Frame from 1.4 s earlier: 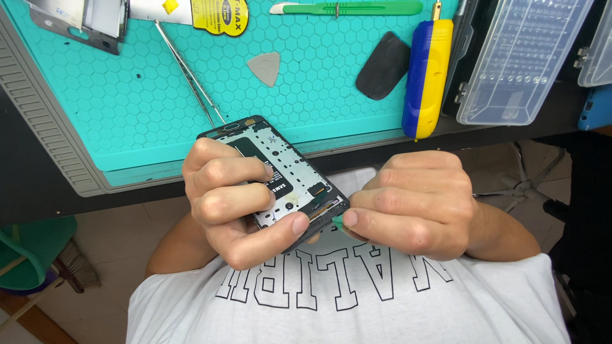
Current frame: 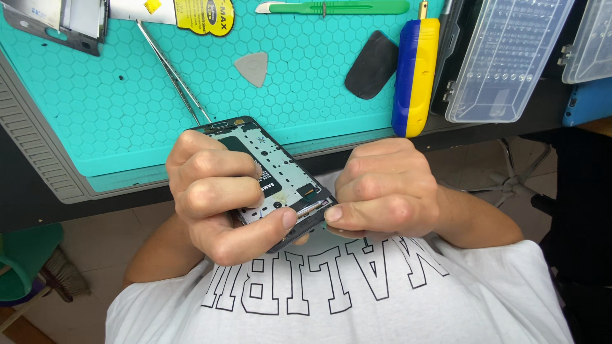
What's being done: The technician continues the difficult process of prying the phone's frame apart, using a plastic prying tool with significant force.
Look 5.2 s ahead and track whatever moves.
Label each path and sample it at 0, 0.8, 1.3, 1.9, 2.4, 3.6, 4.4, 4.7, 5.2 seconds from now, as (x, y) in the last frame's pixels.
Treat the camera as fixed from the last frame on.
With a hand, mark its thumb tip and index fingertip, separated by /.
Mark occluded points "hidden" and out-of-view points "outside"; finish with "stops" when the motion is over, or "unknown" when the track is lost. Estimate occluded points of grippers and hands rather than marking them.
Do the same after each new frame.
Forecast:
opened Samsung smartphone: (264, 182) (270, 176) (271, 172) (269, 170) (274, 168) (270, 173) (236, 203) (265, 246) (272, 248)
thin plastic prying tool: (345, 231) (343, 231) (341, 210) (346, 204) hidden (347, 219) (367, 250) (322, 243) (318, 248)
left hand: (288, 211)/(287, 222) (301, 224)/(293, 224) (285, 191)/(299, 209) (303, 215)/(281, 211) (307, 213)/(291, 212) (296, 198)/(301, 210) (207, 206)/(219, 145) (254, 206)/(334, 122) (224, 313)/(308, 213)
right hand: (331, 225)/(337, 216) (330, 214)/(352, 223) (328, 200)/(346, 198) (355, 210)/(350, 197) (365, 218)/(356, 203) (328, 204)/(349, 204) (360, 262)/(350, 242) (309, 256)/(304, 232) (298, 254)/(302, 238)

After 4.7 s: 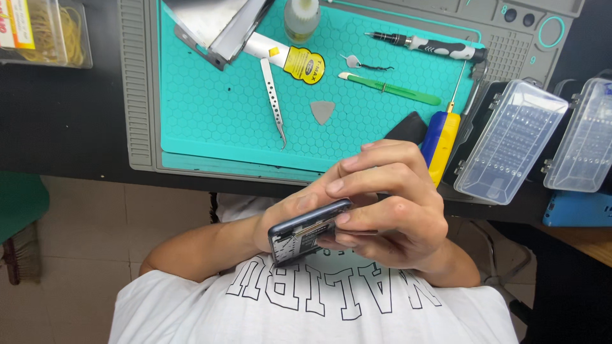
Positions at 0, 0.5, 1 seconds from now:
thin plastic prying tool: (360, 233) (350, 242) (359, 244)
left hand: (308, 197)/(373, 157) (274, 268)/(342, 217) (293, 294)/(341, 212)
right hand: (349, 239)/(345, 224) (333, 243)/(338, 232) (346, 241)/(349, 233)

